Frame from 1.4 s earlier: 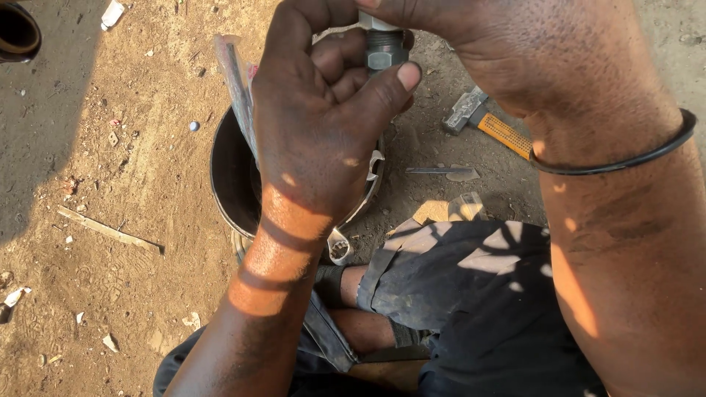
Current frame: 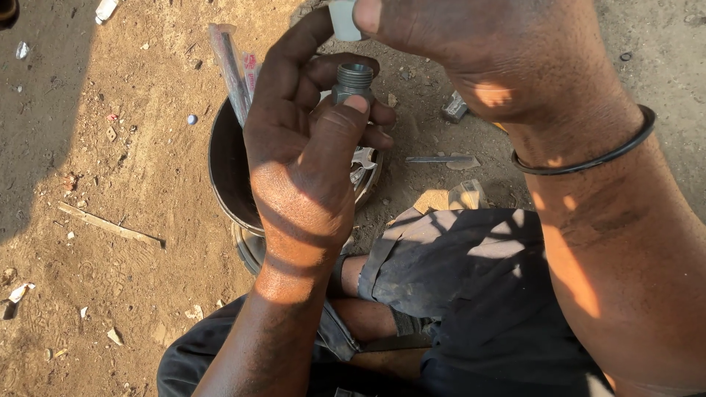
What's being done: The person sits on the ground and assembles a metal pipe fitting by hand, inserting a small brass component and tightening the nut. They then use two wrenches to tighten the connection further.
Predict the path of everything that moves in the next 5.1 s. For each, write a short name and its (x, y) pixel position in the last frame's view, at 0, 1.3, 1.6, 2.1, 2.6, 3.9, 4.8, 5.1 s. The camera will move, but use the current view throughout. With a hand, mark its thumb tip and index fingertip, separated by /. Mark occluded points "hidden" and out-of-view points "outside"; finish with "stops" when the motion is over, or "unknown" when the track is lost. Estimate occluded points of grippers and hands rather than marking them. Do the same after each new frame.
threaded steel hex adapter: (354, 86) (352, 90) (358, 89) (341, 81) (339, 74) (340, 55) (336, 60) (373, 74)
hose with steel pipe end and hex nut: (345, 20) (344, 52) (350, 66) (336, 39) (326, 39) (328, 17) (333, 18) (370, 17)
left hand: (351, 101)/(322, 23) (364, 107)/(331, 94) (368, 105)/(336, 94) (350, 99)/(316, 93) (347, 95)/(315, 88) (345, 76)/(312, 69) (350, 77)/(312, 69) (374, 105)/(333, 66)
right hand: (408, 7)/(378, 17) (403, 67)/(361, 47) (366, 55)/(353, 54) (412, 49)/(376, 38) (372, 43)/(367, 57) (359, 5)/(355, 33) outside/(345, 19) outside/(389, 14)

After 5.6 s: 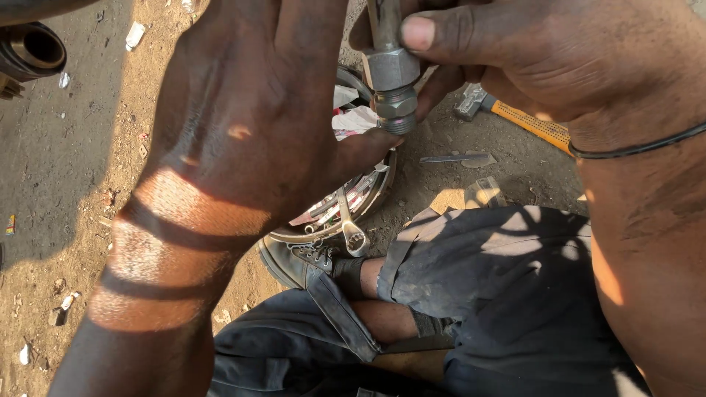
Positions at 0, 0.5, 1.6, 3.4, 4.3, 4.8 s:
threaded steel hex adapter: (396, 108) (394, 134) (391, 155) (389, 127) (383, 96) (371, 93)
hose with steel pipe end and hex nut: (387, 42) (383, 70) (369, 88) (366, 78) (356, 61) (359, 67)
left hand: (377, 140)/outside (376, 163)/(381, 1) (375, 171)/(369, 39) (384, 150)/(370, 45) (363, 123)/(351, 26) (364, 126)/(332, 54)
right hand: (425, 26)/(399, 41) (419, 70)/(368, 72) (356, 122)/(345, 105) (344, 90)/(346, 102) (363, 45)/(347, 46) (371, 56)/(364, 56)

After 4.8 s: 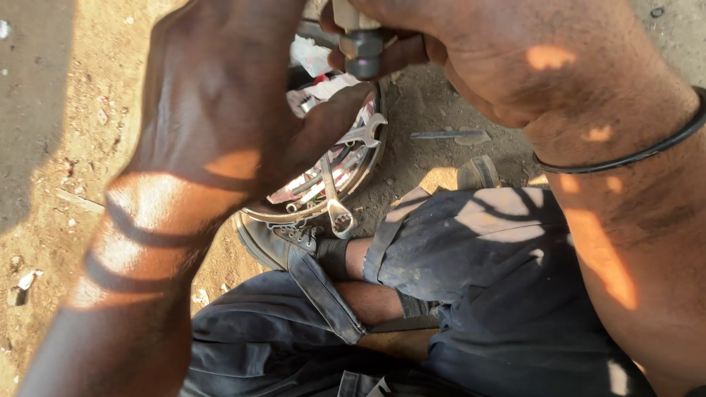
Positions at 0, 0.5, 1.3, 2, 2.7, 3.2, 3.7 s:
threaded steel hex adapter: (363, 53) (398, 62) (446, 75) (446, 75) (444, 107) (429, 81) (419, 106)
hose with steel pipe end and hex nut: (353, 13) (389, 14) (435, 16) (435, 16) (455, 31) (435, 20) (425, 35)
offset ring spanner: (328, 176) (328, 176) (283, 162) (277, 153) (302, 149) (309, 184) (336, 164)
double open-end wrench: (353, 136) (353, 136) (353, 136) (340, 109) (552, 39) (569, 18) (557, 16)
left hand: (354, 93)/outside (336, 135)/(317, 139) (292, 152)/(308, 142) (308, 141)/(321, 141) (308, 174)/(304, 154) (356, 200)/(364, 196) (340, 137)/(370, 150)

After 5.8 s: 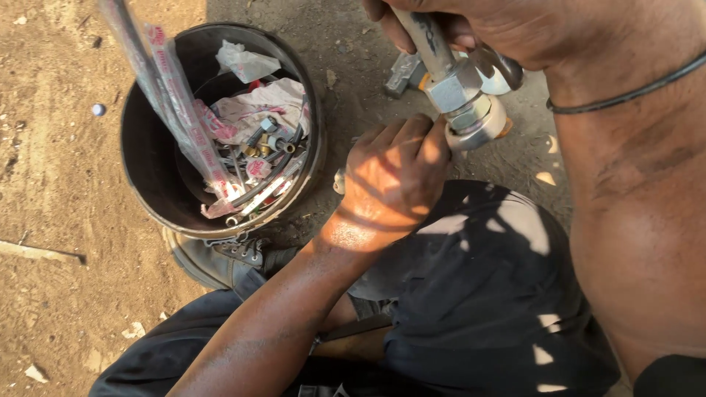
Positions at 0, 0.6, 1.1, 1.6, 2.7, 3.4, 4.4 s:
threaded steel hex adapter: (469, 115) (625, 5) outside (599, 94) (571, 125) (578, 107) hidden
hose with steel pipe end and hex nut: hidden hidden outside (504, 5) (499, 5) (511, 16) hidden
offset ring spanner: (408, 152) (526, 100) (608, 24) (541, 118) (546, 138) (582, 115) (559, 68)
double open-end wrench: hidden hidden hidden outside outside (677, 19) (591, 23)
left hand: (449, 151)/(441, 122) (552, 90)/(565, 46) (628, 37)/(599, 7) (559, 129)/(543, 112) (572, 50)/(574, 40) (565, 41)/(567, 46) (500, 50)/(516, 18)

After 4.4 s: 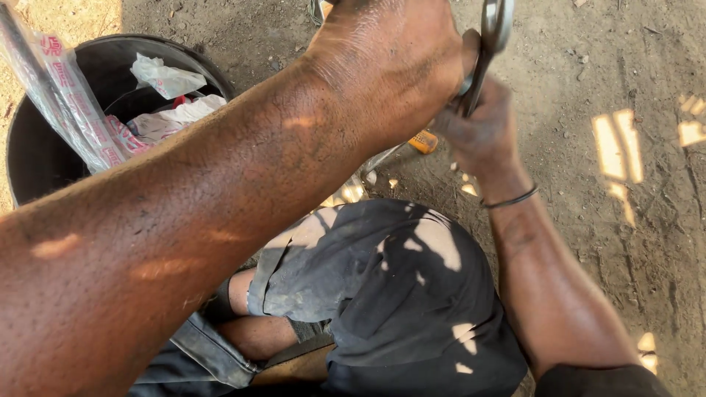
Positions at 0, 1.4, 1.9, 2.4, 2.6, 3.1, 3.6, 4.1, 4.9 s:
hose with steel pipe end and hex nut: hidden (165, 126) (156, 99) (157, 102) (154, 115) (144, 98) (145, 100) (150, 98) (143, 82)
offset ring spanner: (463, 94) (407, 152) (413, 150) (418, 150) (415, 147) (408, 150) (408, 144) (407, 144) (390, 170)
double open-end wrench: (485, 55) (418, 129) (426, 130) (432, 128) (432, 125) (427, 126) (426, 124) (425, 124) (476, 199)
left hand: (411, 75)/(422, 47) (372, 98)/(358, 81) (379, 90)/(368, 65) (389, 85)/(378, 60) (398, 84)/(379, 55) (400, 82)/(384, 61) (382, 71)/(370, 64) (383, 83)/(372, 63) (378, 86)/(372, 67)
right hand: (423, 115)/(426, 94) (410, 140)/(391, 158) (414, 141)/(398, 164) (420, 138)/(405, 162) (421, 135)/(406, 162) (415, 136)/(401, 156) (412, 137)/(397, 160) (412, 139)/(396, 159) (445, 182)/(450, 199)

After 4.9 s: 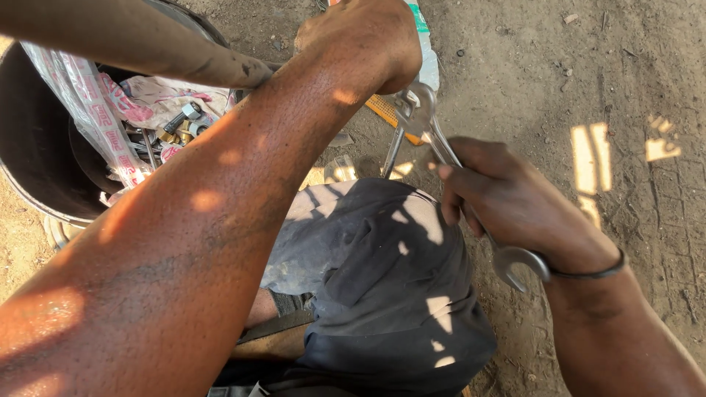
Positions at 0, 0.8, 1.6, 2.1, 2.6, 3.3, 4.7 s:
hose with steel pipe end and hex nut: (154, 42) (192, 38) (161, 45) (158, 47) (188, 46) (151, 66) (148, 72)
double open-end wrench: (466, 187) (396, 177) (533, 116) (445, 169) (439, 215) (543, 97) (545, 105)
left hand: (382, 73)/(379, 55) (382, 68)/(382, 62) (399, 66)/(391, 56) (385, 69)/(379, 57) (412, 54)/(394, 52) (409, 64)/(398, 54) (415, 64)/(402, 58)
right hand: (439, 168)/(441, 186) (388, 160)/(400, 123) (458, 96)/(475, 115) (396, 126)/(399, 104) (426, 197)/(432, 139) (468, 105)/(494, 113) (469, 95)/(489, 114)

